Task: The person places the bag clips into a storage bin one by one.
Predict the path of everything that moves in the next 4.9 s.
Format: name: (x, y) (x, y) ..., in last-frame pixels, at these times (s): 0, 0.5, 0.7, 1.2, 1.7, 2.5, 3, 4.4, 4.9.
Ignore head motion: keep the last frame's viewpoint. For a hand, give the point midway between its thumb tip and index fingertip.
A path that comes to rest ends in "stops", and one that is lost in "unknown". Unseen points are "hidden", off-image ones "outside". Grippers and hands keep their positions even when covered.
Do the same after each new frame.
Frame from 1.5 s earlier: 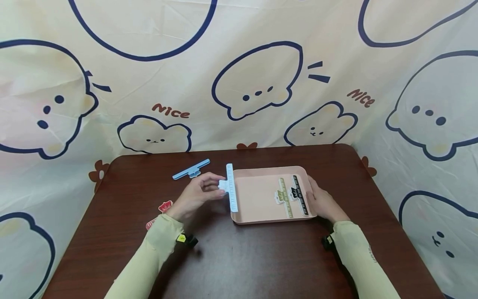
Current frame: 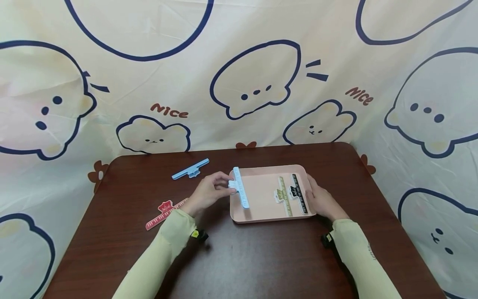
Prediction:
light blue patterned bag clip: (240, 187) (249, 188) (252, 189) (258, 191) (262, 192) (267, 196) stops
left hand: (230, 186) (239, 187) (243, 188) (250, 189) (254, 191) (258, 195) (259, 196) stops

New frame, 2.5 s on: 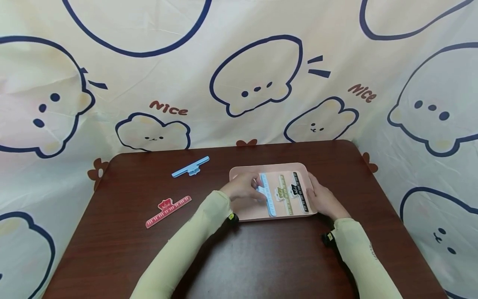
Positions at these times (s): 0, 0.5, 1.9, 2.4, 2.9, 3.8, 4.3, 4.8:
left hand: (259, 194) (259, 194) (261, 197) (262, 196) (263, 196) (265, 196) (260, 190) (242, 187)

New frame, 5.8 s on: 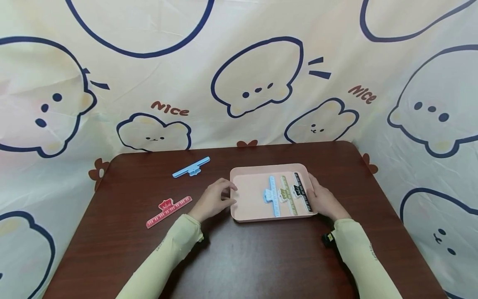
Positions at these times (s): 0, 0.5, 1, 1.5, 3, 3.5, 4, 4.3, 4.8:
red patterned bag clip: (169, 210) (169, 210) (169, 210) (169, 211) (181, 199) (193, 191) (204, 187) (210, 186) (216, 189)
left hand: (231, 196) (223, 194) (177, 194) (165, 206) (173, 196) (184, 187) (193, 185) (199, 185) (204, 185)

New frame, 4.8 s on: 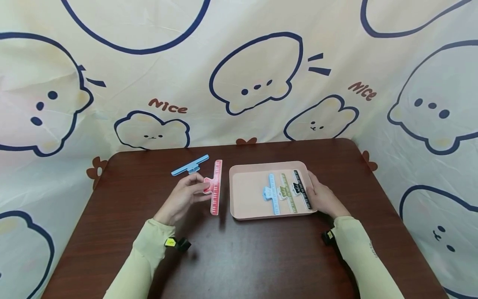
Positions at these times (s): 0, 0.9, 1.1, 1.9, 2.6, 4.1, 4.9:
red patterned bag clip: (215, 187) (236, 185) (241, 184) (251, 186) (256, 192) (258, 195) (259, 195)
left hand: (203, 183) (224, 182) (229, 182) (241, 185) (246, 190) stops

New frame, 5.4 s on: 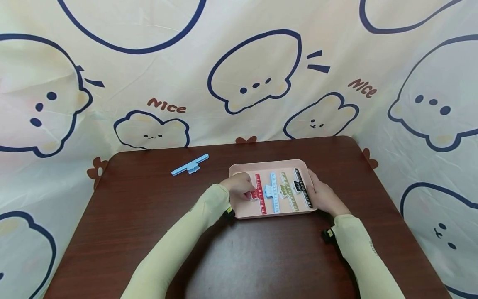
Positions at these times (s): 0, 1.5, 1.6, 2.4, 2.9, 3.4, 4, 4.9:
blue bag clip: (190, 164) (190, 164) (190, 164) (191, 165) (197, 166) (204, 167) (207, 169) (226, 178)
left hand: (249, 190) (197, 161) (194, 163) (190, 163) (191, 159) (193, 161) (198, 162) (216, 172)

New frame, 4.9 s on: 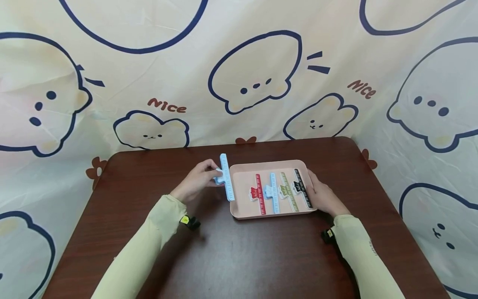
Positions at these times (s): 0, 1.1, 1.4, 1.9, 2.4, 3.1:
blue bag clip: (226, 178) (242, 188) (244, 191) (243, 194) (243, 194) hidden
left hand: (216, 172) (235, 182) (237, 185) stops

